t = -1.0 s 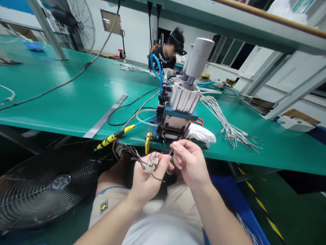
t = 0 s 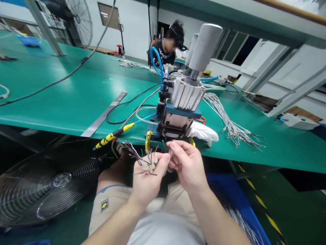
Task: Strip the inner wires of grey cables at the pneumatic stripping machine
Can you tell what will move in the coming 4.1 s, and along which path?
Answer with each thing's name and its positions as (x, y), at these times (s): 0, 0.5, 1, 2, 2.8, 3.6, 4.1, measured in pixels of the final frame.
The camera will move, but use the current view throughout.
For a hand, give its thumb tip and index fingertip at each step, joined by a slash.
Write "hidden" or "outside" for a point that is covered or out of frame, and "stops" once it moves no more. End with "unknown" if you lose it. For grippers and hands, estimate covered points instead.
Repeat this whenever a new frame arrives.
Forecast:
bundle of grey cables with coloured inner wires: (149, 162) (147, 161) (149, 162) (152, 141) (153, 139) (154, 140) (153, 167)
left hand: (168, 155)/(172, 162) (166, 153)/(169, 161) (169, 154)/(172, 164) (166, 135)/(167, 146) (166, 135)/(166, 143) (166, 135)/(165, 144) (169, 156)/(172, 166)
right hand: (171, 142)/(167, 145) (168, 146)/(169, 154) (169, 146)/(168, 150) (173, 145)/(170, 143) (172, 148)/(170, 144) (173, 150)/(171, 145) (175, 150)/(174, 149)

